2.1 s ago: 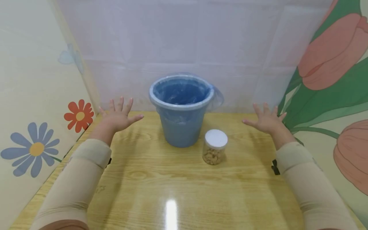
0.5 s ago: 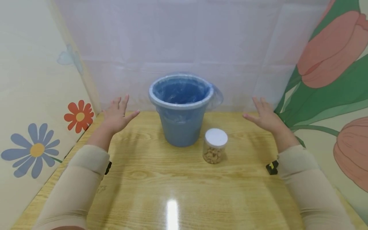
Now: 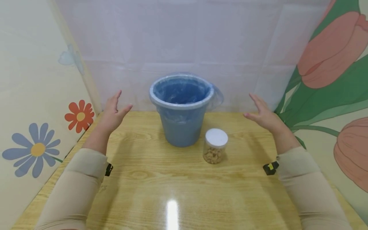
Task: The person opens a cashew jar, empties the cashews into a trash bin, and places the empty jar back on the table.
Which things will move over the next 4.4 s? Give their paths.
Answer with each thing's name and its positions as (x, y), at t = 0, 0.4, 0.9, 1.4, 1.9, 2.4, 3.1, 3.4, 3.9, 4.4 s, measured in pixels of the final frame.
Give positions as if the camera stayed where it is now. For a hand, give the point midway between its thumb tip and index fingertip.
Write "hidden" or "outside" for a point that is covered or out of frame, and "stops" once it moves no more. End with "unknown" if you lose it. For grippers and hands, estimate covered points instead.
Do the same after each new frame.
left hand: (120, 97) (124, 95) (134, 97) (149, 106) (172, 118) (191, 132) (202, 136) (203, 135) stops
right hand: (241, 103) (238, 105) (233, 112) (230, 119) (228, 124) (224, 130) (219, 135) (218, 136) (215, 139) (214, 140)

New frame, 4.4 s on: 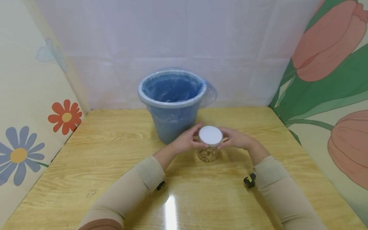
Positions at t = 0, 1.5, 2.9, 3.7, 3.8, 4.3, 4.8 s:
clear plastic cashew jar: (209, 147) (210, 149) (210, 137) (211, 138) (211, 138) (212, 136) (214, 136)
white round jar lid: (210, 135) (212, 137) (212, 122) (213, 121) stops
left hand: (199, 134) (204, 140) (206, 126) (207, 125) (207, 124) (208, 123) (206, 121)
right hand: (208, 138) (207, 145) (206, 132) (207, 134) (207, 133) (208, 130) (209, 131)

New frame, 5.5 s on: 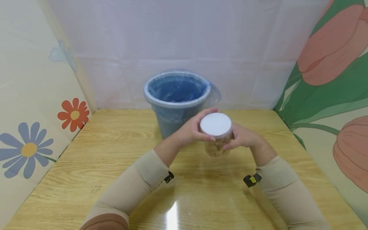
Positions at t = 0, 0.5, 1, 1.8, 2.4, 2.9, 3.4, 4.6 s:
clear plastic cashew jar: (216, 141) (215, 139) (216, 137) (218, 135) (216, 141) (215, 138) (215, 131) (219, 130)
white round jar lid: (216, 124) (214, 124) (216, 123) (218, 121) (214, 126) (214, 123) (217, 115) (220, 114)
left hand: (209, 123) (209, 124) (211, 123) (209, 120) (204, 125) (206, 122) (207, 116) (206, 111)
right hand: (211, 135) (210, 134) (210, 133) (213, 130) (210, 137) (210, 134) (210, 126) (215, 124)

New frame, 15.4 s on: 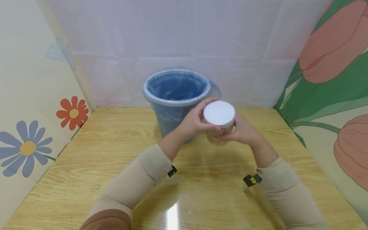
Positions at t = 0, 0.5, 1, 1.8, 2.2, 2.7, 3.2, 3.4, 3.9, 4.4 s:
clear plastic cashew jar: (220, 129) (219, 128) (222, 127) (233, 111) (235, 110) (237, 108) stops
white round jar lid: (219, 113) (217, 112) (216, 113) (212, 124) (209, 134) (204, 140) (201, 147) (201, 150) (199, 153) (197, 155)
left hand: (211, 113) (210, 112) (209, 113) (204, 125) (203, 134) (198, 140) (197, 146) (195, 149) (193, 152) (191, 154)
right hand: (213, 124) (211, 124) (215, 123) (226, 112) (229, 109) (231, 108) stops

